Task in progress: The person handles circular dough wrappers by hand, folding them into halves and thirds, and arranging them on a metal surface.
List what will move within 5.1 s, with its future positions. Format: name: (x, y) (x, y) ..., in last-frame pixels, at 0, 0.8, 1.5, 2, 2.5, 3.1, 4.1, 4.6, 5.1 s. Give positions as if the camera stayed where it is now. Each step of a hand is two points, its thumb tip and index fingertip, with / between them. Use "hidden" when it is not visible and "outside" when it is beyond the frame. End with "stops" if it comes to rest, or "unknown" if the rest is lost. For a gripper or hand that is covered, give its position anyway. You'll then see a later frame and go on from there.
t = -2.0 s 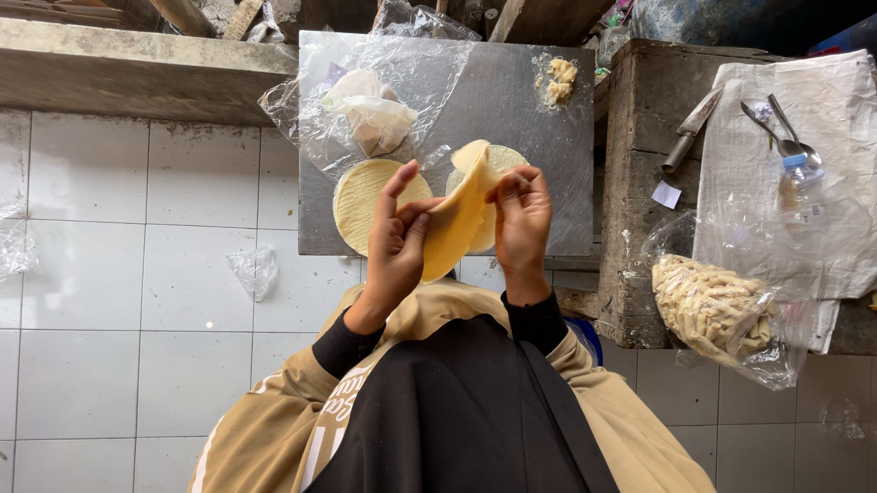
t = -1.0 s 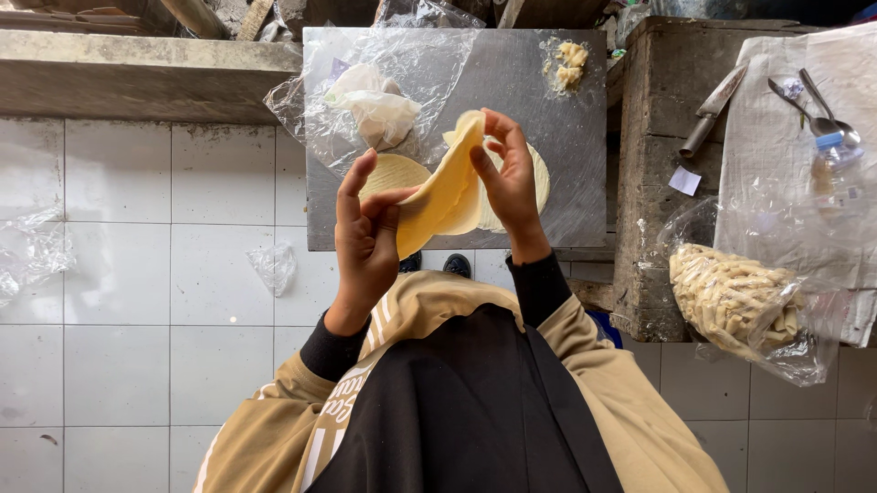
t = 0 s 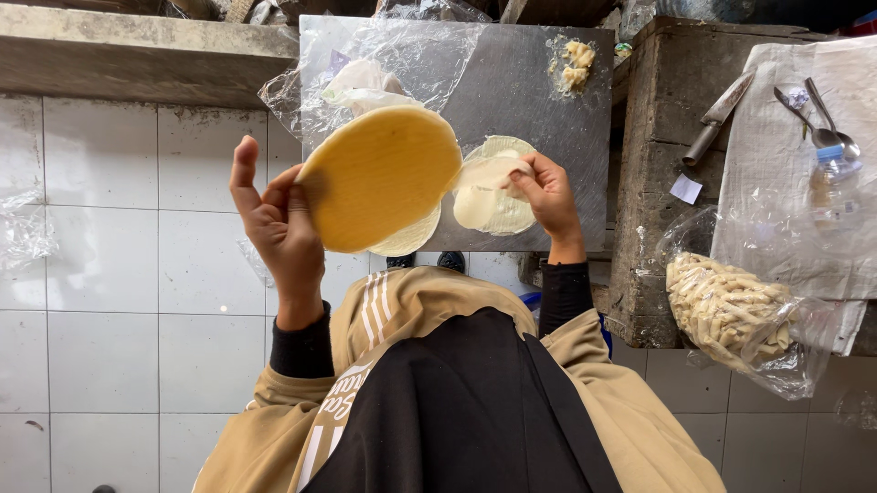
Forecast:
bunch of round dough wrappers: (380, 178) (294, 181) (383, 197) stops
torn thin dough wrapper: (491, 194) (549, 183) (519, 190) (496, 188) (496, 198) (501, 187) (503, 176) stops
left hand: (298, 185)/(247, 146) (267, 182)/(230, 158) (440, 200)/(417, 162) (465, 189)/(464, 171) (484, 199)/(479, 180) (472, 205)/(458, 179) (477, 189)/(466, 164) (471, 199)/(453, 166) (472, 204)/(450, 170)
right hand: (512, 170)/(507, 175) (571, 171)/(570, 164) (544, 187)/(540, 179) (551, 196)/(544, 190) (533, 196)/(534, 185) (530, 209)/(534, 207) (535, 197)/(536, 194) (532, 202)/(541, 202) (527, 207)/(539, 210)

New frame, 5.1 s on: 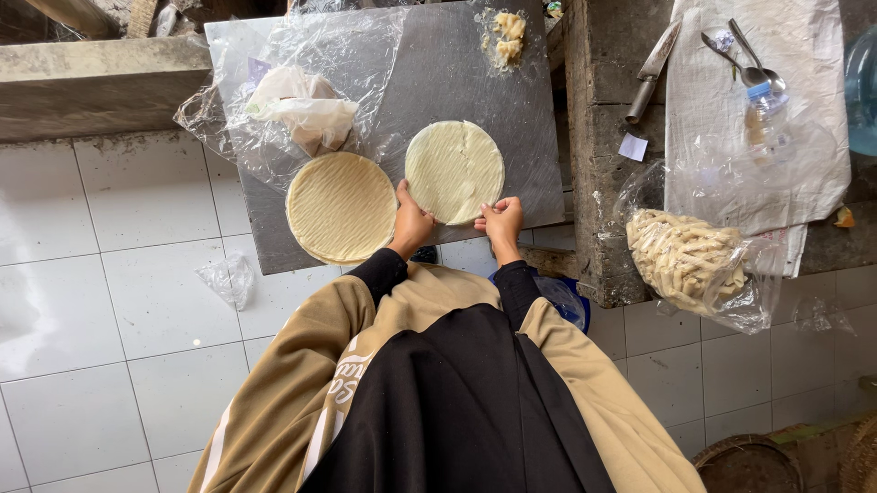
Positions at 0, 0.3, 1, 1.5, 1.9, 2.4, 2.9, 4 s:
bunch of round dough wrappers: (341, 207) (341, 207) (348, 205) (343, 200) (324, 209) (368, 215) (368, 216) (282, 247)
torn thin dough wrapper: (454, 173) (454, 175) (431, 193) stops
thin round dough wrapper: hidden hidden hidden hidden hidden hidden (372, 236) (479, 219)
left hand: (428, 211)/(400, 179) (426, 210)/(396, 180) (303, 250)/(273, 238) (318, 244)/(270, 251) (318, 239)/(277, 226) (339, 248)/(307, 222) (330, 250)/(305, 221) (184, 273)/(180, 249)
right hand: (484, 203)/(496, 205) (485, 203)/(498, 210) (365, 264)/(356, 250) (338, 250)/(336, 249) (321, 253)/(318, 250) (351, 244)/(348, 235) (388, 209)/(382, 212) (521, 169)/(510, 173)

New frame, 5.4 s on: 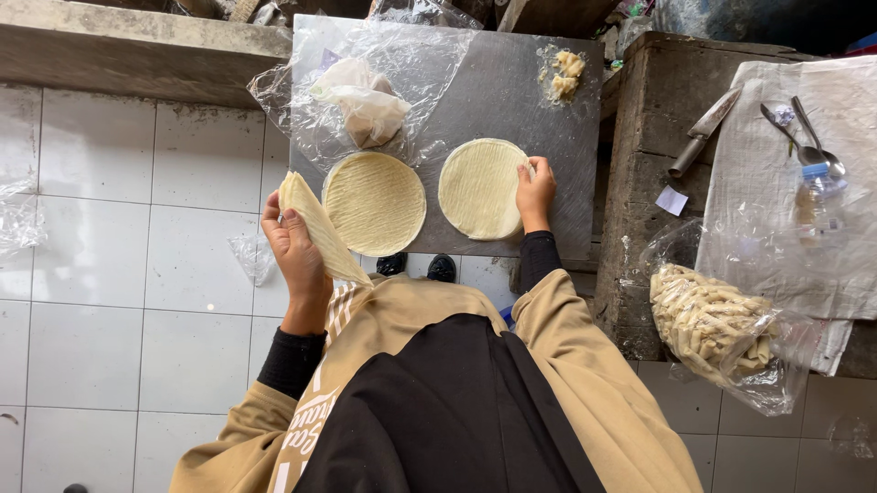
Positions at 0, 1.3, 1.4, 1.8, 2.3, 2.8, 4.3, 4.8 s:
bunch of round dough wrappers: (321, 230) (400, 215) (402, 214) (409, 212) (415, 216) (411, 202) (299, 195) (310, 190)
thin round dough wrapper: hidden hidden hidden hidden hidden (358, 217) (455, 179) (468, 163)
left hand: (288, 210)/(283, 193) (411, 223)/(384, 185) (410, 222)/(387, 186) (415, 223)/(391, 186) (402, 215)/(398, 193) (402, 213)/(381, 183) (271, 199)/(236, 180) (279, 196)/(244, 178)
right hand: (521, 164)/(529, 161) (412, 237)/(416, 215) (419, 225)/(418, 216) (437, 206)/(421, 211) (409, 231)/(413, 213) (458, 205)/(448, 199) (517, 170)/(523, 172) (524, 175)/(531, 180)

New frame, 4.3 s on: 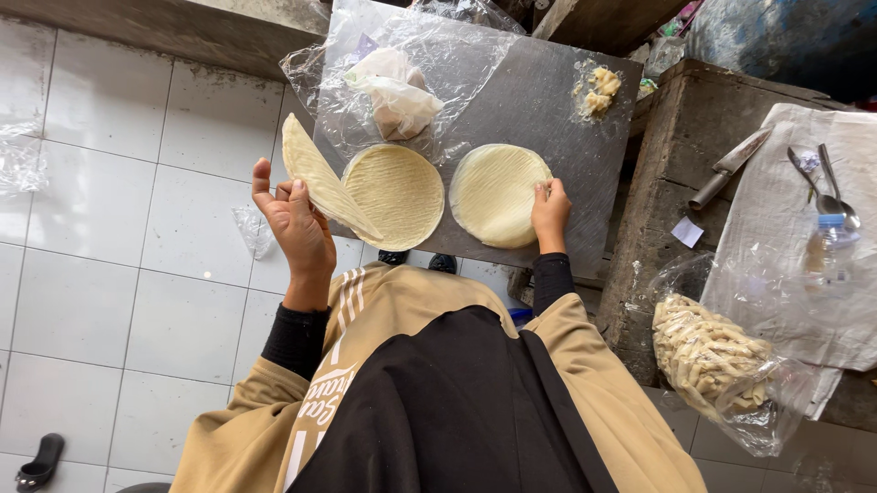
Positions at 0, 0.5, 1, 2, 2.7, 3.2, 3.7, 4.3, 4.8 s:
bunch of round dough wrappers: (326, 185) (337, 181) (361, 184) (441, 207) (324, 169) (353, 178) (367, 181) (409, 187) (453, 196)
thin round dough wrapper: (499, 196) (514, 181) (511, 174) (511, 174) (511, 174) hidden hidden hidden hidden
thin round dough wrapper: hidden hidden hidden (491, 200) (545, 214) (491, 196) (500, 197) stops
left hand: (298, 186)/(264, 162) (306, 184)/(272, 161) (339, 185)/(305, 159) (400, 197)/(387, 158) (311, 177)/(295, 144) (323, 176)/(310, 146) (338, 178)/(324, 149) (404, 189)/(389, 159) (449, 221)/(438, 180)
right hand: (537, 183)/(543, 186) (544, 190)/(550, 195) (543, 187)/(560, 190) (525, 183)/(518, 183) (564, 181)/(554, 181) (534, 178)/(535, 176) (541, 185)/(550, 187) (509, 186)/(516, 181) (448, 238)/(460, 207)

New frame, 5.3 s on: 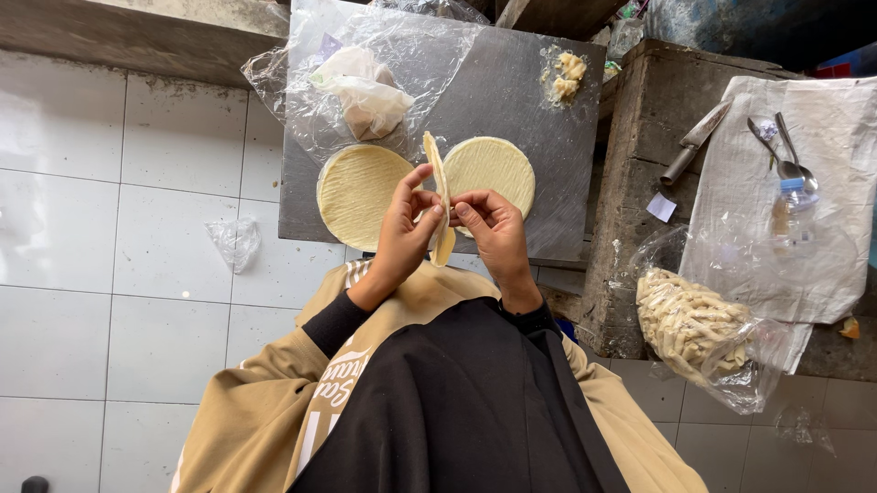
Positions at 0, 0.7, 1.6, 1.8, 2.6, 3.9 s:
bunch of round dough wrappers: (441, 199) (458, 210) (454, 216) (457, 217) (455, 229) (442, 235)
left hand: (442, 207)/(431, 166) (453, 225)/(458, 191) (451, 222)/(454, 198) (454, 224)/(455, 197) (445, 217)/(444, 198) (424, 207)/(430, 190)
right hand: (459, 208)/(455, 200) (474, 218)/(468, 216) (463, 228)/(466, 220) (466, 224)/(466, 222) (451, 234)/(457, 223) (474, 203)/(461, 197)

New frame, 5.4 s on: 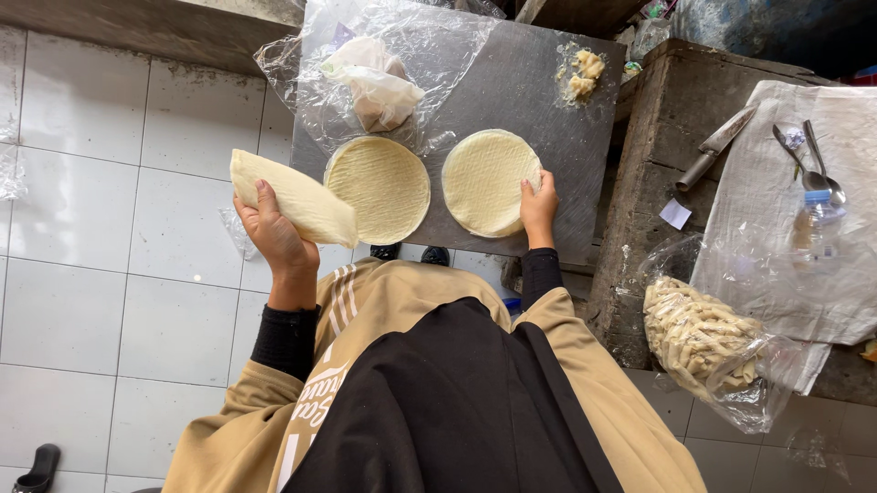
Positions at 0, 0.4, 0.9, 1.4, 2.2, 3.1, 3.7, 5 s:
bunch of round dough wrappers: (296, 200) (308, 190) (397, 203) (437, 217) (411, 202) (335, 200) (348, 184) (454, 205)
thin round dough wrapper: hidden hidden hidden hidden (524, 204) (482, 187) (498, 189) (502, 183)
left hand: (259, 185)/(254, 170) (290, 173)/(284, 158) (397, 191)/(390, 171) (437, 211)/(434, 188) (352, 176)/(344, 147) (283, 169)/(264, 144) (320, 168)/(308, 139) (460, 205)/(442, 169)
right hand: (525, 180)/(535, 173) (524, 186)/(538, 183) (488, 198)/(499, 189) (441, 237)/(449, 213) (581, 191)/(569, 195) (530, 173)/(533, 171) (543, 178)/(551, 181) (466, 203)/(460, 203)

